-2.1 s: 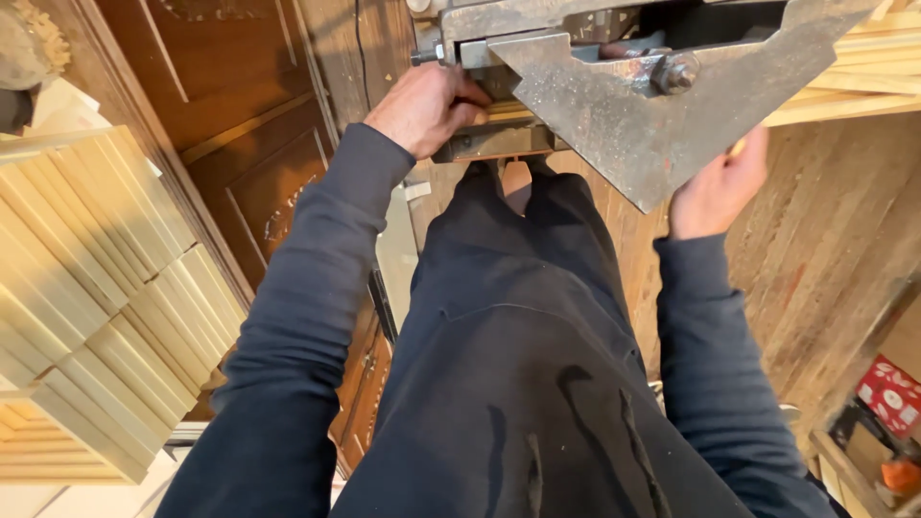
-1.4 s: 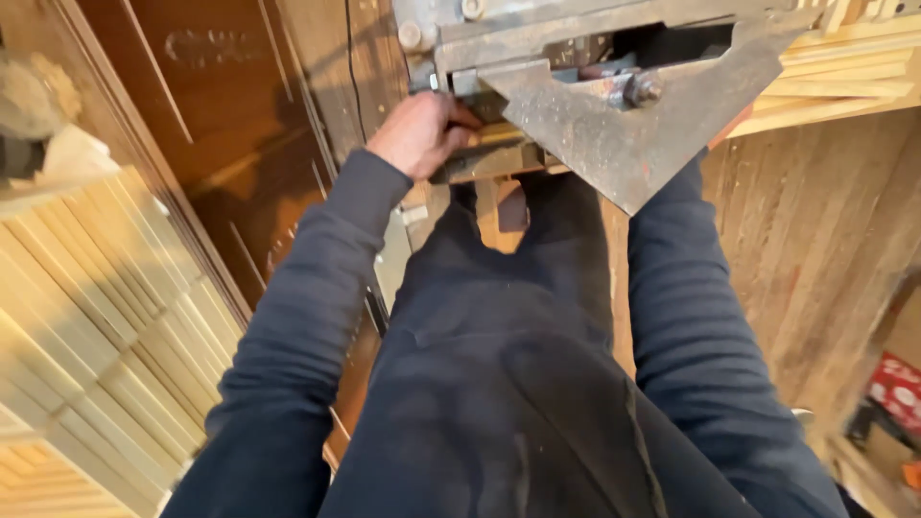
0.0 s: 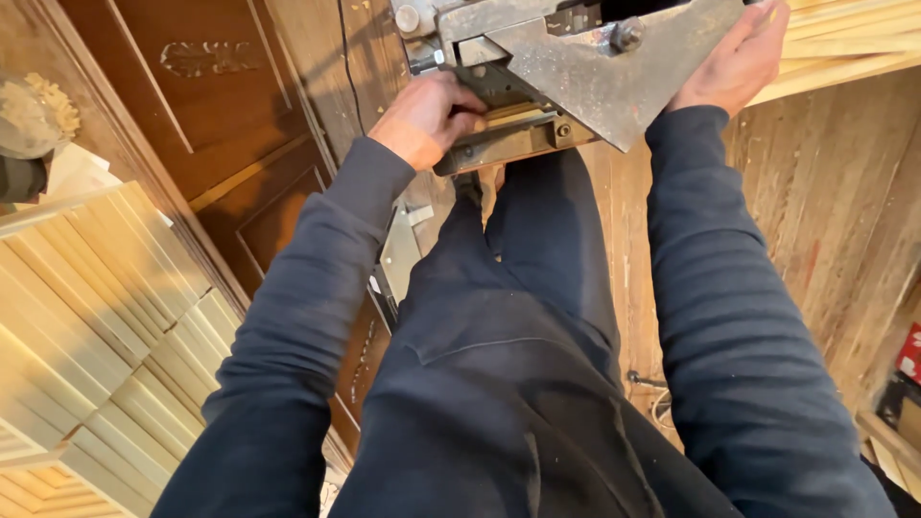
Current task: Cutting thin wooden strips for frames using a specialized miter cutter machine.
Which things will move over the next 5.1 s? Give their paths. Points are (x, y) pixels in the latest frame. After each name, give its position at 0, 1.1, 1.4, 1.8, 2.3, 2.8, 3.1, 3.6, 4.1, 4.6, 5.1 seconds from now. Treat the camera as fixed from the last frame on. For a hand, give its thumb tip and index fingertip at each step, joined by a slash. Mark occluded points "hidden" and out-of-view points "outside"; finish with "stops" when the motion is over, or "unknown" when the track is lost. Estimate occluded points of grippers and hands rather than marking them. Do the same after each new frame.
short wooden strip: (507, 115) (507, 119) (504, 121) (440, 126) (384, 208) (634, 321) (723, 381) (759, 429) (794, 399) (794, 398) (887, 362)
small wooden offcut: hidden hidden (748, 7) hidden hidden hidden (678, 175) (699, 192) (782, 142) (775, 153) hidden
left hand: (478, 124)/(480, 110) (484, 122)/(483, 108) (484, 124)/(483, 112) (429, 133)/(432, 119) (414, 164)/(433, 157) (564, 170)/(592, 174) (609, 210)/(628, 192) (633, 241)/(650, 209) (695, 211)/(717, 167) (688, 210)/(709, 175) (519, 239)/(523, 237)
right hand: (765, 1)/(747, 12) outside (747, 5)/(734, 8) (746, 16)/(737, 13) (750, 14)/(729, 18) (614, 158)/(603, 146) (653, 163)/(641, 152) (674, 181)/(657, 172) (752, 128)/(731, 139) (750, 139)/(725, 141) (885, 127)/(842, 139)

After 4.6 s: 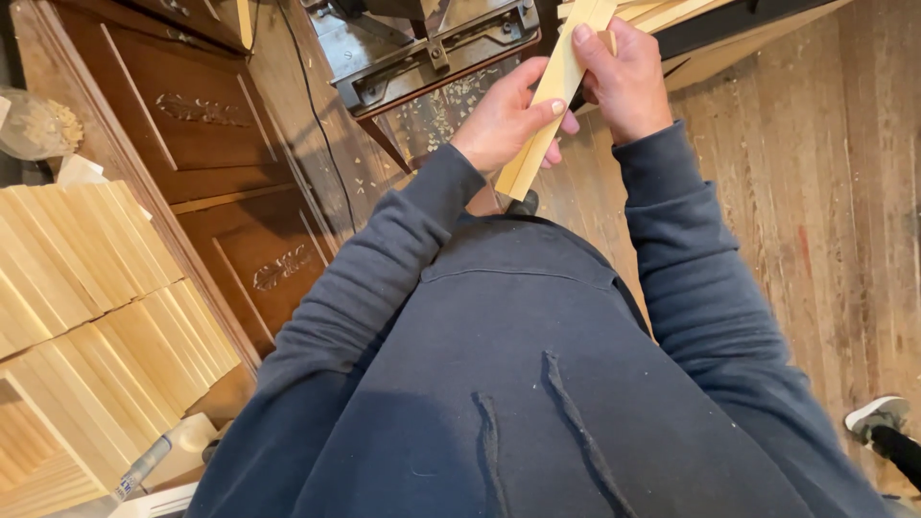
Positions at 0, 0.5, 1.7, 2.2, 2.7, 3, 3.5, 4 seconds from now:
short wooden strip: (555, 92) (627, 67) (519, 129) (597, 78) outside outside stops
short wooden strip: hidden hidden (509, 156) (453, 140) (459, 112) (465, 91) (475, 86) (491, 77)
small wooden offcut: (610, 40) hidden (580, 129) (656, 151) outside (647, 7) outside outside
left hand: (560, 101)/(574, 76) (454, 183)/(461, 187) (475, 144)/(473, 135) (412, 126)/(436, 87) (422, 123)/(439, 85) (431, 108)/(445, 63) (442, 106)/(451, 63) (460, 99)/(471, 55)
right hand: (583, 29)/(575, 44) outside/(660, 21) (551, 121)/(542, 139) (626, 139)/(615, 144) outside outside/(621, 3) outside outside

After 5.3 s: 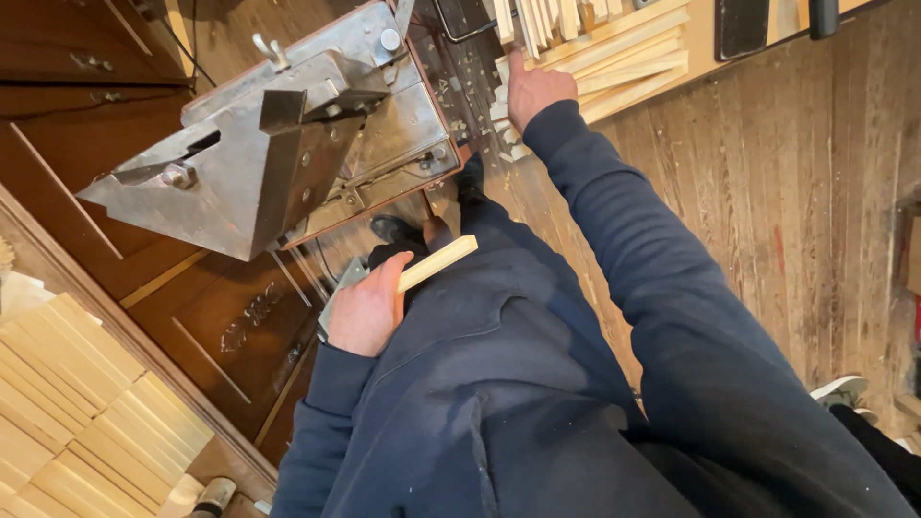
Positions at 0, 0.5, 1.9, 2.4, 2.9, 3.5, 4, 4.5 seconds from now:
short wooden strip: (427, 266) (427, 268) (569, 150) (575, 42) outside outside outside outside
small wooden offcut: hidden (506, 89) (659, 129) (632, 127) (517, 64) (529, 56) (562, 76) (591, 31)
left hand: (402, 288)/(408, 256) (401, 287)/(407, 258) (406, 255)/(409, 259) (402, 278)/(399, 278) (394, 271)/(390, 268) (385, 283)/(380, 279) (383, 285)/(377, 280) (380, 286)/(374, 283)
right hand: (521, 82)/(523, 55) (514, 101)/(516, 72) (645, 111)/(621, 119) (616, 117)/(608, 108) (502, 46)/(491, 57) (516, 35)/(513, 46) (547, 56)/(543, 66) (570, 20)/(585, 24)

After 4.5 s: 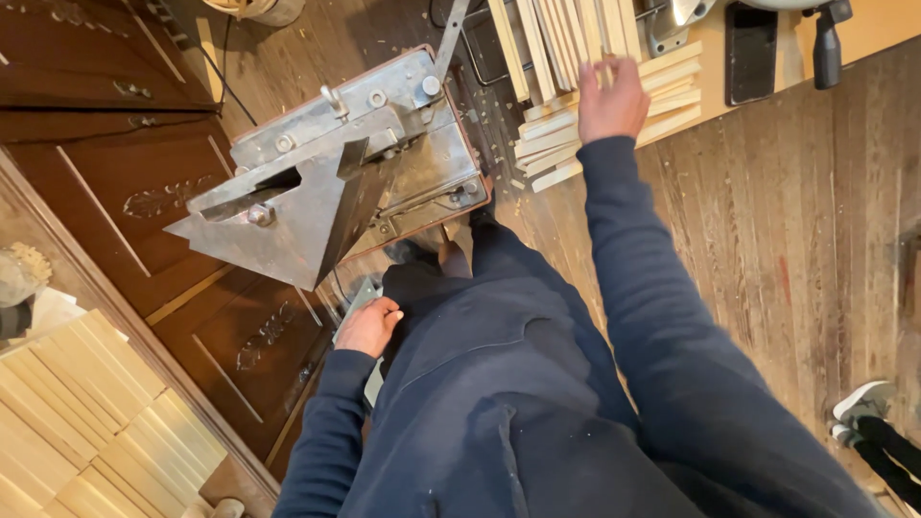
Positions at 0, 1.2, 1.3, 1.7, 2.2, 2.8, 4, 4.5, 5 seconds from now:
small wooden offcut: (606, 75) (587, 127) (584, 121) (620, 44) (610, 21) (666, 50) (575, 121) (553, 128) (550, 233)
left hand: (400, 314)/(393, 310) (400, 312)/(394, 308) (401, 311)/(394, 307) (402, 312)/(395, 308) (403, 314)/(396, 311) (404, 315)/(397, 309) (406, 315)/(399, 310) (406, 314)/(400, 310) (418, 317)/(413, 312)
right hand: (586, 64)/(600, 68) (595, 126)/(587, 120) (591, 124)/(581, 114) (607, 45)/(627, 41) (603, 28)/(625, 15) (654, 47)/(659, 50) (583, 125)/(572, 118) (556, 136)/(548, 124) (541, 199)/(543, 227)

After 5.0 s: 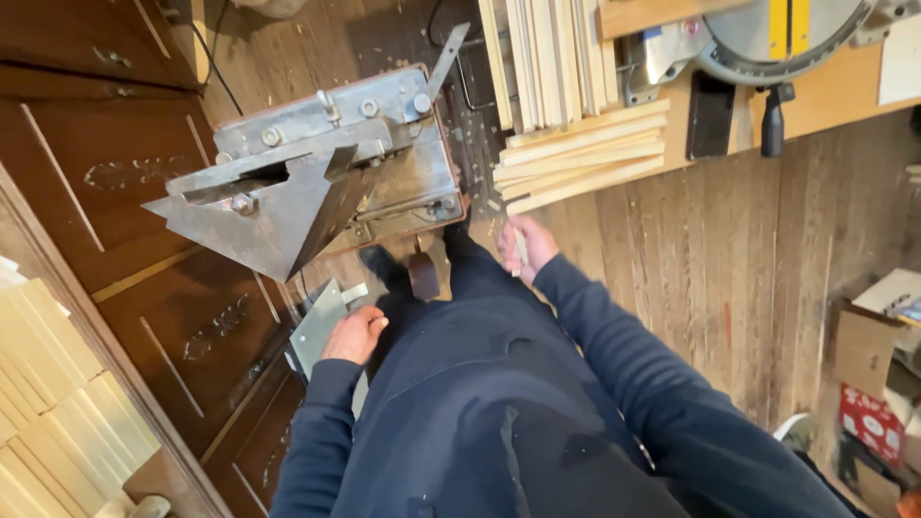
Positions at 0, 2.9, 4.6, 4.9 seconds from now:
right hand: (514, 214)/(514, 241) outside unknown

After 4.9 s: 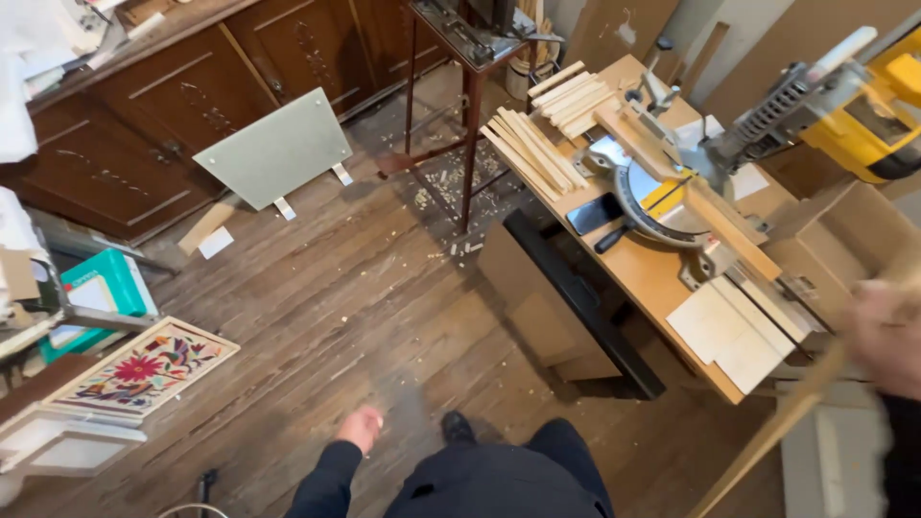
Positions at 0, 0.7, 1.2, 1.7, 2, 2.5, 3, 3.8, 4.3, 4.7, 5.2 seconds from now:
long wooden strip: hidden (403, 74) (369, 82) (372, 36) (375, 26) (420, 33) (483, 80) (483, 99) (479, 109) (483, 120) (490, 123)
left hand: (379, 416)/(379, 417) outside (319, 6)/(312, 2) outside outside outside outside outside outside outside outside

